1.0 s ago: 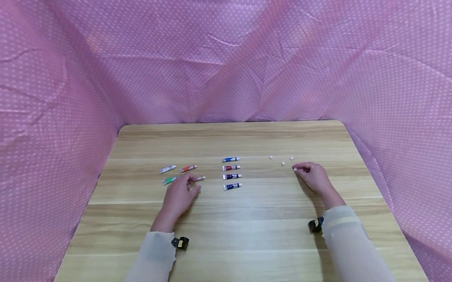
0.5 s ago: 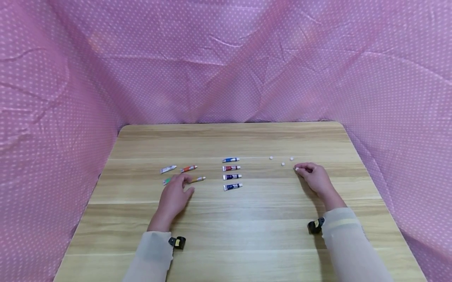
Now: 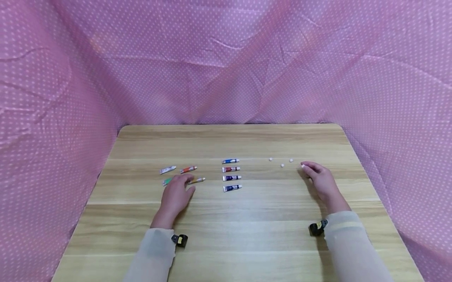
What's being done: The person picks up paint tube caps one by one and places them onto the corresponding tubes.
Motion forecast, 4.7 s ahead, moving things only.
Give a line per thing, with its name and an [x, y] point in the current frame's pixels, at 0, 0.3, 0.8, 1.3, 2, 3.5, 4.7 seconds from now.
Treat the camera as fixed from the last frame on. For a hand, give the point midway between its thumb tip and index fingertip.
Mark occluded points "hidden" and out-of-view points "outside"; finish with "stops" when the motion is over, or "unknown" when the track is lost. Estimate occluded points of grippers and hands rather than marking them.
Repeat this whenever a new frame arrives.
yellow paint tube: [197, 181] [198, 181] [198, 182] [198, 181] [206, 182] [229, 186] [234, 189]
small white cap: [303, 166] [309, 164] [309, 165] [308, 164] [292, 163] [246, 183] [244, 187]
left hand: [191, 181] [192, 179] [193, 183] [193, 183] [200, 184] [224, 187] [229, 189]
right hand: [298, 165] [305, 163] [305, 163] [303, 163] [287, 162] [242, 183] [241, 187]

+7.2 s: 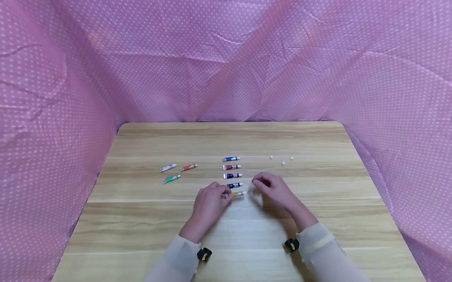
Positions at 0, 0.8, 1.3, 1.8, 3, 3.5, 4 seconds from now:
left hand: [229, 196] [227, 198] [225, 196] [219, 197] [165, 174] stops
right hand: [250, 181] [280, 161] stops

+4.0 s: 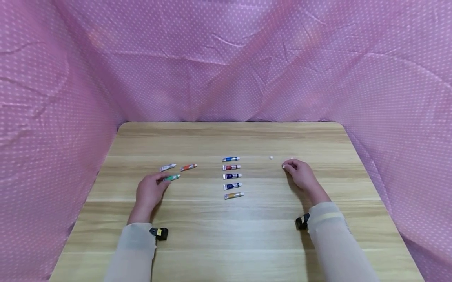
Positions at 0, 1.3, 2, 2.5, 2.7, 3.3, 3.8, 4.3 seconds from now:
green paint tube: [172, 179] [180, 181] [187, 186] [199, 185] [203, 185] [212, 189] [223, 191] [228, 191]
small white cap: [284, 166] [296, 159] [276, 166] [266, 171] [263, 174] [253, 178] [242, 186] [240, 188]
left hand: [168, 178] [175, 182] [183, 187] [194, 187] [198, 186] [207, 189] [217, 192] [222, 193]
right hand: [281, 165] [291, 156] [272, 166] [263, 173] [258, 174] [249, 179] [240, 186] [237, 188]

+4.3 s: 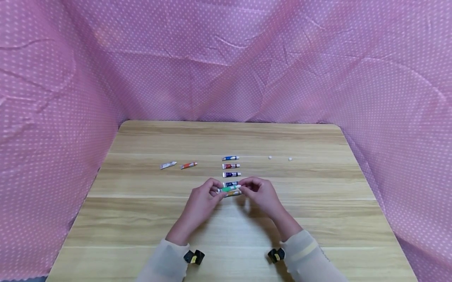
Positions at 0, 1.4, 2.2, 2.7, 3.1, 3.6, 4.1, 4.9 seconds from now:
green paint tube: [227, 189] [231, 192] [228, 189] [228, 189] [228, 191] [232, 195] [235, 196] [233, 202]
small white cap: [239, 186] [241, 191] [239, 187] [239, 188] [239, 190] [242, 193] [244, 195] [243, 200]
left hand: [221, 190] [225, 192] [223, 190] [222, 189] [223, 191] [227, 196] [231, 199] [229, 204]
right hand: [236, 186] [238, 191] [238, 187] [236, 187] [236, 190] [241, 194] [244, 196] [257, 176]

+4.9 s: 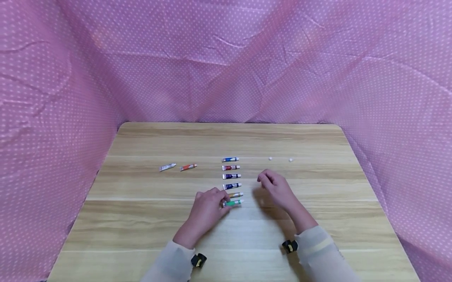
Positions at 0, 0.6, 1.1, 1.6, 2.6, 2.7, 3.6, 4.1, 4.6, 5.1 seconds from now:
left hand: [228, 205] [229, 209] [228, 209] [224, 207] [179, 173] [176, 172] [163, 165] [164, 167] stops
right hand: [256, 177] [281, 156] [290, 152] [289, 155] [285, 158] [285, 158] [287, 160] stops

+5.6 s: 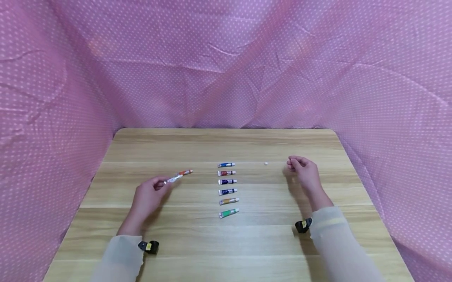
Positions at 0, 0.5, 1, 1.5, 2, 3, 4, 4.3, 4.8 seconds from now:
white paint tube: [174, 179] [183, 185] [193, 190] [201, 191] [210, 192] [224, 190] [230, 196] stops
small white cap: [290, 161] [285, 161] [274, 167] [255, 181] [245, 187] [236, 189] [240, 195] stops
left hand: [168, 182] [177, 187] [188, 191] [195, 192] [205, 192] [217, 191] [225, 197] stops
right hand: [287, 158] [280, 159] [270, 167] [251, 181] [241, 187] [232, 190] [238, 195] [240, 198] [241, 194]

